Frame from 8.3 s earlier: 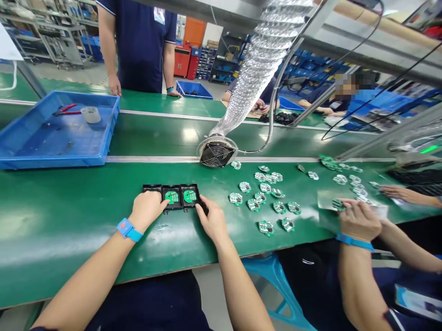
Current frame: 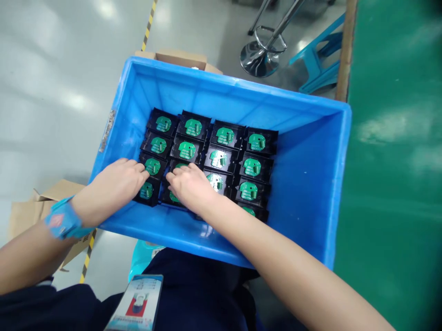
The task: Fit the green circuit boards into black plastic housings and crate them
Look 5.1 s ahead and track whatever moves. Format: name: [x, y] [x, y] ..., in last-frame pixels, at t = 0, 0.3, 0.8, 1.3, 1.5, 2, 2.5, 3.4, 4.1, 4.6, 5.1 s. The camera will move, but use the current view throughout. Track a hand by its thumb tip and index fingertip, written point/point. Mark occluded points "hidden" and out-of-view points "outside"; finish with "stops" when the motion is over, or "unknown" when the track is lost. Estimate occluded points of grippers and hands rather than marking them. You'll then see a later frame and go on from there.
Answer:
left hand: [143, 181]/[146, 182] [138, 230]/[137, 213] [122, 220]/[139, 219] [136, 239]/[148, 234] [129, 236]/[138, 237] [127, 235]/[137, 238] [130, 238]/[137, 238] [131, 238]/[139, 239] [131, 241]/[142, 239] [136, 247]/[142, 242] [140, 241]/[144, 243]
right hand: [171, 184]/[173, 184] [146, 278]/[152, 208] [159, 256]/[149, 218] [167, 271]/[161, 232] [166, 192]/[165, 191] [160, 181]/[163, 190] [160, 185]/[156, 186] [166, 201]/[169, 205] [165, 182]/[166, 187] [178, 107]/[170, 70] [170, 93]/[161, 73]

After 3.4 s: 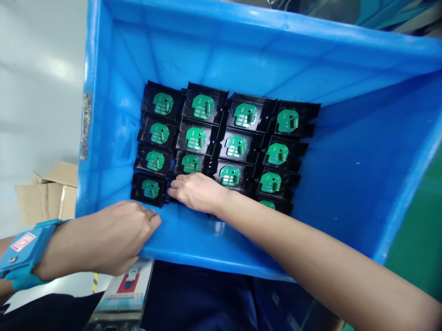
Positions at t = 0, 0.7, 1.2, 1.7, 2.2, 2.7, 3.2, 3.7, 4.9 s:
left hand: [135, 240]/[144, 239] [135, 243]/[147, 239] [141, 249]/[148, 242] [145, 240]/[150, 241] [142, 243]/[148, 238] [143, 245]/[147, 234] [144, 244]/[146, 231] [142, 242]/[147, 230] [142, 237]/[153, 230]
right hand: [172, 194]/[174, 197] [169, 173]/[171, 178] [185, 68]/outside [173, 44]/[157, 0] [182, 19]/outside [184, 30]/outside [197, 182]/[197, 171] [195, 172]/[194, 175] [180, 275]/[168, 223]

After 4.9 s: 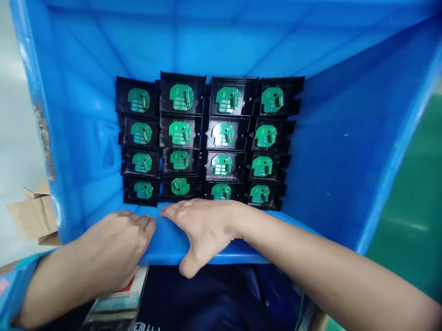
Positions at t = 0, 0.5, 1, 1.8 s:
right hand: [181, 277]/[165, 225] [182, 282]/[159, 217] [176, 198]/[163, 194] [169, 198]/[156, 190]

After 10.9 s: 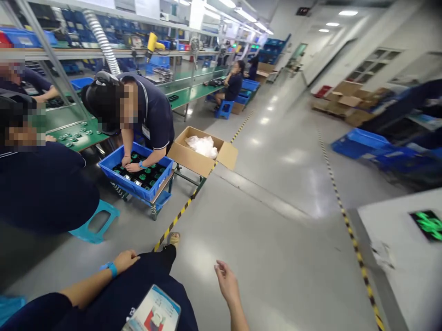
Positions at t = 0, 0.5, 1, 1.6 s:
left hand: [141, 260]/[137, 259] [210, 180]/[206, 176] [225, 164]/[218, 162] [221, 172]/[218, 174]
right hand: [215, 266]/[213, 263] [243, 182]/[240, 183] [225, 152]/[223, 150] [227, 159]/[222, 155]

